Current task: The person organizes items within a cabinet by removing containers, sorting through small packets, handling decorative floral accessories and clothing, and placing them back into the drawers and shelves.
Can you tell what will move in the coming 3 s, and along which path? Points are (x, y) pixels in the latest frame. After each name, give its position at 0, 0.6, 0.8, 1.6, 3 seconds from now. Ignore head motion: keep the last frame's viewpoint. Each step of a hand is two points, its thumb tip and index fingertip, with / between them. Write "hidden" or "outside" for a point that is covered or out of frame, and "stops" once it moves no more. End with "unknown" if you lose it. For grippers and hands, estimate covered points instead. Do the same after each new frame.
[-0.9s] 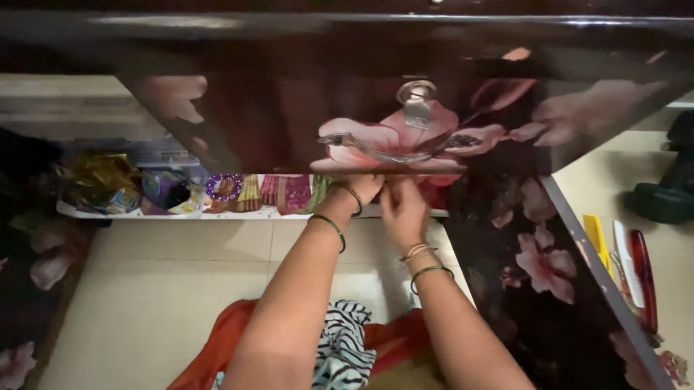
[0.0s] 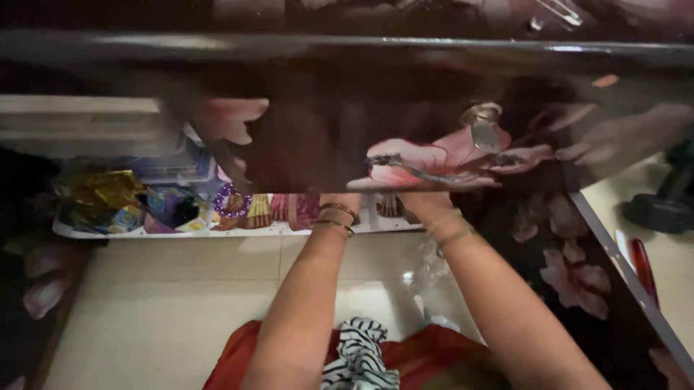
black and white striped cloth: (360, 355) (347, 362) (334, 372) (631, 324) (444, 325)
large dark floral cabinet door: (38, 287) (38, 287) (38, 287) (38, 287) (77, 164)
small dark floral cabinet door: (575, 276) (575, 276) (575, 276) (575, 276) (479, 313)
left hand: (365, 164)/(356, 142) outside/(355, 388) outside outside outside
right hand: (392, 182)/(393, 171) (432, 254)/(438, 216) (459, 337)/(455, 289) outside outside

